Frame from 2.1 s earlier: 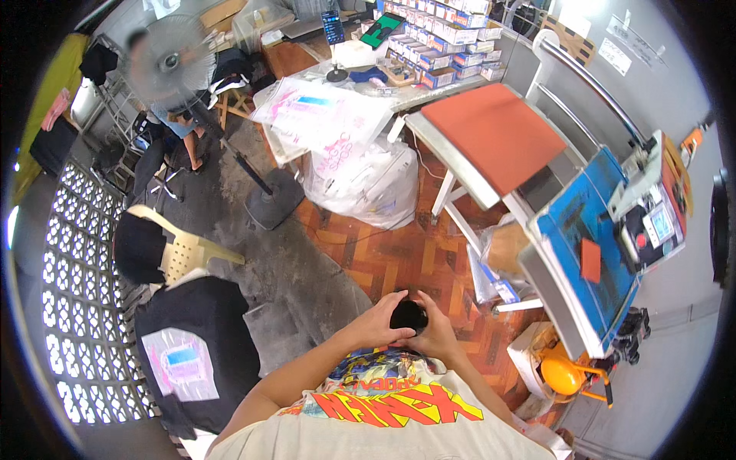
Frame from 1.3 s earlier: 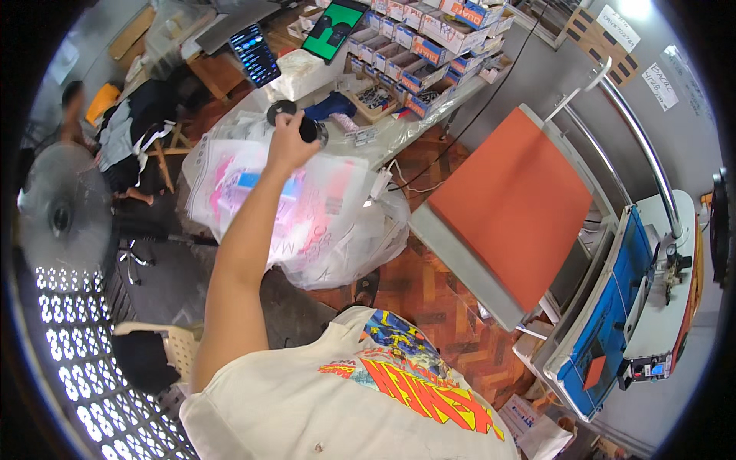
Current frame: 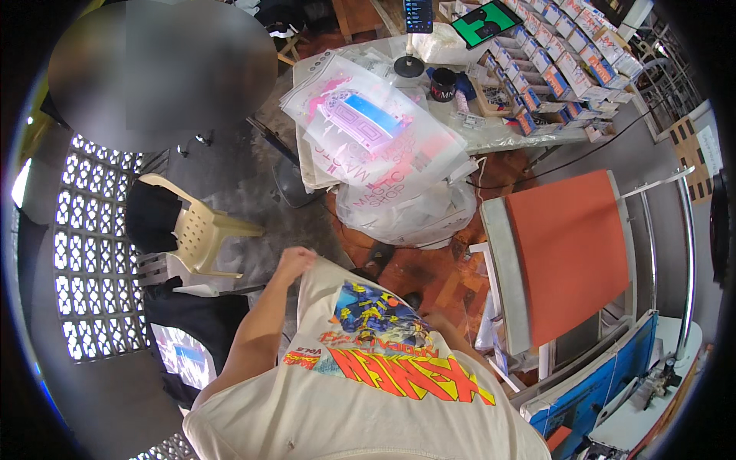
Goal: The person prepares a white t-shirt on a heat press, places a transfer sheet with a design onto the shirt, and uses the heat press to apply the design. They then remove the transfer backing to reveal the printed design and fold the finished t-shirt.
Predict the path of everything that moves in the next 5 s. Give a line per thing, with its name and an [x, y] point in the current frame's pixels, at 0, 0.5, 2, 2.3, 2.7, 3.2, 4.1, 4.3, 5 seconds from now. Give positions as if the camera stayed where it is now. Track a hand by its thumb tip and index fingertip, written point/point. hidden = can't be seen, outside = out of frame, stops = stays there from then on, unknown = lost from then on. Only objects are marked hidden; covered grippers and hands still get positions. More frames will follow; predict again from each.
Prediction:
white t-shirt: hidden hidden [476, 300] [469, 330] [453, 338] [462, 330] [493, 276] [508, 273] [535, 196]
left hand: [315, 249]/[313, 256] [351, 155]/[353, 160] [325, 259]/[321, 260] [421, 259]/[421, 267] [448, 333]/[467, 316] [439, 307]/[444, 303] [464, 199]/[472, 200] [484, 176]/[493, 173] [561, 119]/[549, 124]
right hand: [412, 320]/[416, 320] [437, 205]/[442, 204] [498, 353]/[506, 336] [494, 377]/[497, 345] [458, 364]/[484, 350] [477, 392]/[481, 379] [497, 349]/[503, 353] [505, 367]/[513, 373] [504, 310]/[505, 304]

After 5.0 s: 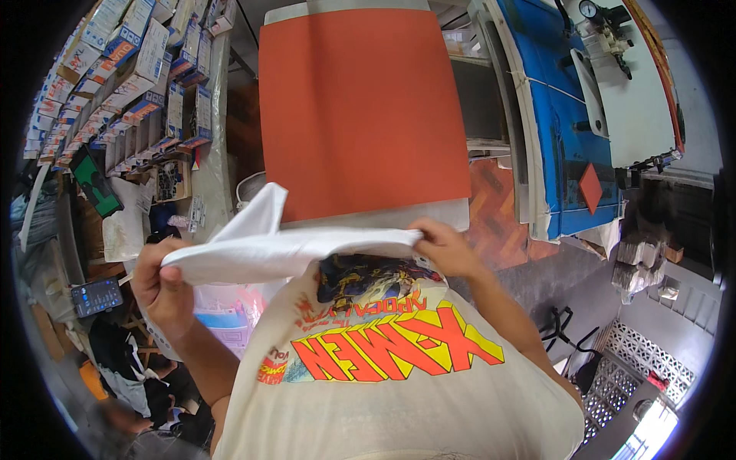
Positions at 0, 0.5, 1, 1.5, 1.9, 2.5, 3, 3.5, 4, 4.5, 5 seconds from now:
white t-shirt: [276, 247] [360, 292] [363, 151] [364, 156] [340, 186] [345, 195] [343, 194] [346, 197] [358, 195] [357, 167] [365, 147]
large clear plastic bag of shirts: [298, 277] [298, 277] [298, 277] [298, 277] [298, 277] [300, 268] [286, 282] [297, 287] [294, 271] [299, 260] hidden
left hand: [168, 272]/[180, 257] [144, 287]/[154, 267] [255, 187]/[276, 201] [252, 205]/[260, 201] [332, 272]/[336, 274] [330, 259]/[321, 256] [302, 286]/[297, 279] [318, 283]/[312, 275] [288, 279]/[280, 280] [311, 257]/[297, 251] [259, 210]/[271, 210]
right hand: [413, 248]/[406, 239] [559, 248]/[559, 233] [467, 164]/[460, 169] [491, 169]/[506, 160] [352, 172]/[342, 163] [335, 198]/[317, 175] [330, 198]/[314, 175] [331, 199]/[315, 177] [327, 203]/[312, 182] [326, 212]/[315, 191] [465, 166]/[459, 170]

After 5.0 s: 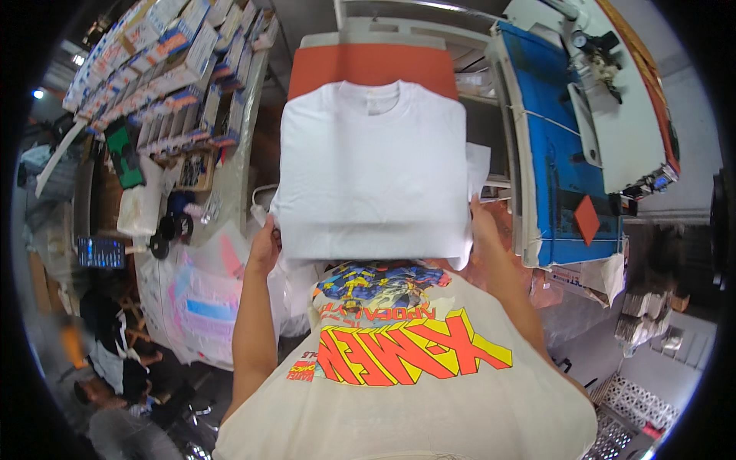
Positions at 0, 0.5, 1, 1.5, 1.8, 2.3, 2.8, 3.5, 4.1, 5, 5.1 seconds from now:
white t-shirt: [374, 172] [378, 184] [378, 184] [374, 178] [370, 185] [369, 184] [369, 183] [368, 186] [365, 180] [366, 187] [365, 189]
small red rubber pad: [587, 220] [587, 220] [573, 204] [318, 125] [368, 74] hidden hidden hidden hidden hidden hidden
left hand: [271, 218]/[282, 221] [253, 239]/[255, 240] [244, 206]/[243, 196] [313, 133]/[315, 123] [357, 71]/[364, 64] [359, 118]/[355, 110] [361, 119]/[357, 111] [364, 153]/[366, 108] [511, 316]/[508, 311] [325, 221]/[329, 212] [299, 221]/[303, 213]
right hand: [465, 201]/[460, 205] [496, 221]/[500, 228] [558, 209]/[569, 210] [384, 130]/[386, 115] [393, 123]/[391, 117] [392, 119]/[391, 113] [394, 119]/[394, 115] [390, 159]/[396, 145] [404, 145]/[392, 109] [399, 135]/[393, 104] [398, 133]/[394, 102]

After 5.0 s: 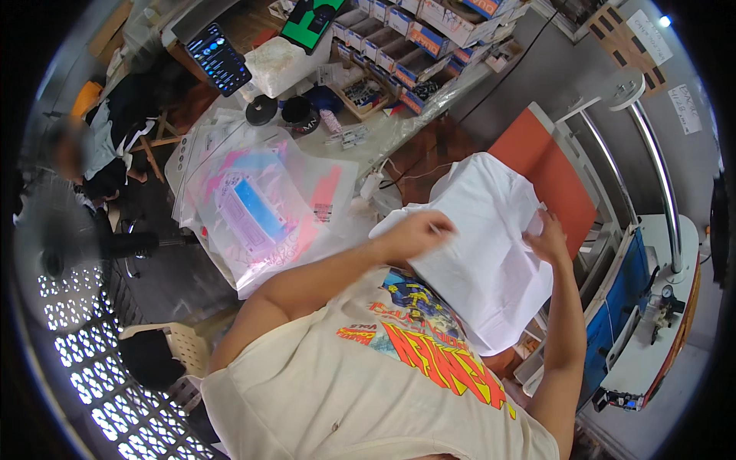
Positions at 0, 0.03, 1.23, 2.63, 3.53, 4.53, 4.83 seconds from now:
black-handled scissors: hidden hidden hidden hidden [355, 200] [355, 171] [385, 169]
left hand: [457, 256]/[462, 250] [431, 231]/[434, 227] [341, 153]/[340, 148] [311, 71]/[306, 76] [326, 143]/[330, 144] [332, 143]/[336, 144] [331, 147]/[334, 147]
right hand: [527, 234]/[542, 209] [529, 232]/[544, 209] [663, 379]/[659, 383] [666, 397]/[668, 398] [339, 206]/[350, 197] [338, 173]/[350, 171] [382, 170]/[389, 153]

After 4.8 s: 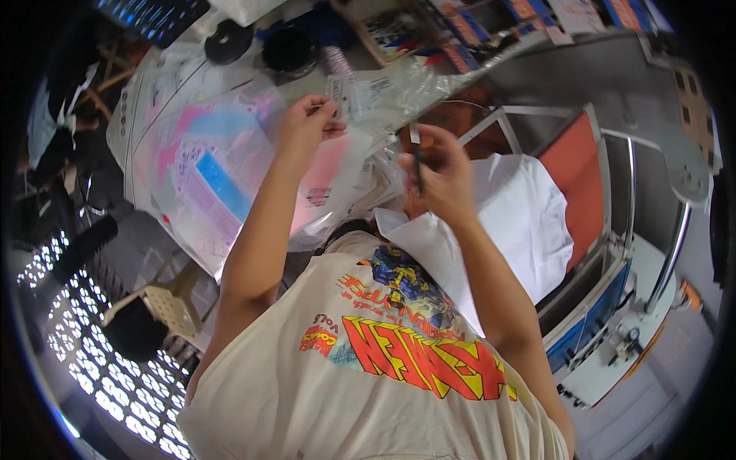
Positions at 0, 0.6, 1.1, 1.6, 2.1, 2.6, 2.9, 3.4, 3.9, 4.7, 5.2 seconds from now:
white t-shirt: [506, 230] [506, 230] [506, 230] [501, 240] [498, 245] [499, 247] stops
black-handled scissors: [416, 159] [627, 379] hidden hidden hidden hidden hidden hidden hidden hidden hidden
small neck label transfer: [337, 98] [463, 174] [507, 258] [545, 220] [544, 219] [545, 219] [545, 220] [544, 219] [546, 220] [555, 228] [555, 228]
blue heat press head with control box: [604, 328] [604, 328] [604, 328] [604, 328] [604, 328] [604, 328] [604, 328] [604, 328] [604, 328] [604, 328] [583, 336]
left hand: [332, 104]/[335, 101] [472, 171]/[473, 163] [509, 250]/[510, 244] [531, 224]/[534, 217] [525, 224]/[541, 216] [524, 224]/[542, 215] unknown
right hand: [412, 161]/[422, 133] [623, 385]/[626, 386] [534, 279]/[535, 269] [540, 235]/[546, 234] [530, 246]/[547, 234] [532, 246]/[547, 235] [532, 247]/[547, 236] [531, 247]/[547, 235] [531, 246]/[548, 235] [570, 383]/[566, 386] [566, 374]/[557, 371]

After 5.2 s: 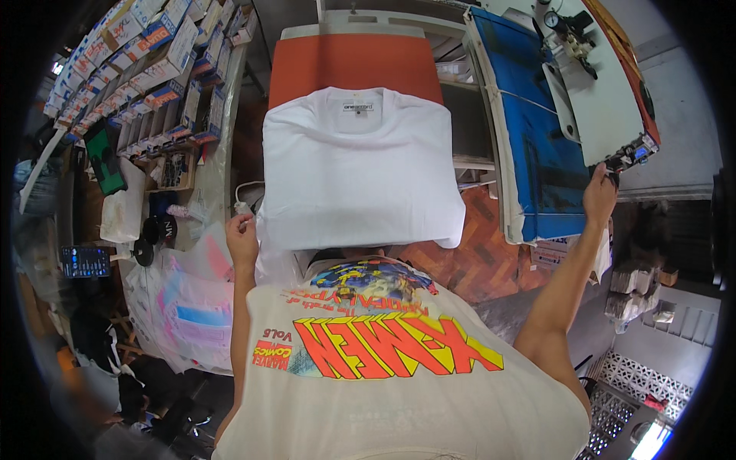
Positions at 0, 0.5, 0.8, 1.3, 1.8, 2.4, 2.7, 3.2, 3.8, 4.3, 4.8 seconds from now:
blue heat press head with control box: [550, 115] [491, 110] [428, 107] [365, 129] [366, 160] [366, 160] hidden hidden hidden hidden hidden
left hand: [251, 221]/[249, 217] [262, 249]/[260, 246] [266, 264]/[265, 260] [297, 305]/[295, 301] [370, 356]/[385, 352] [396, 431]/[391, 432] [416, 439]/[417, 448] [428, 437]/[427, 445] [428, 437]/[426, 443] [428, 437]/[427, 444] [432, 440]/[433, 447]
right hand: [599, 164]/[596, 175] [520, 158]/[546, 146] [449, 152]/[532, 103] [404, 146]/[479, 94] [428, 434]/[407, 442] [419, 447]/[418, 448] [411, 447]/[410, 447] [416, 445]/[423, 446] stops

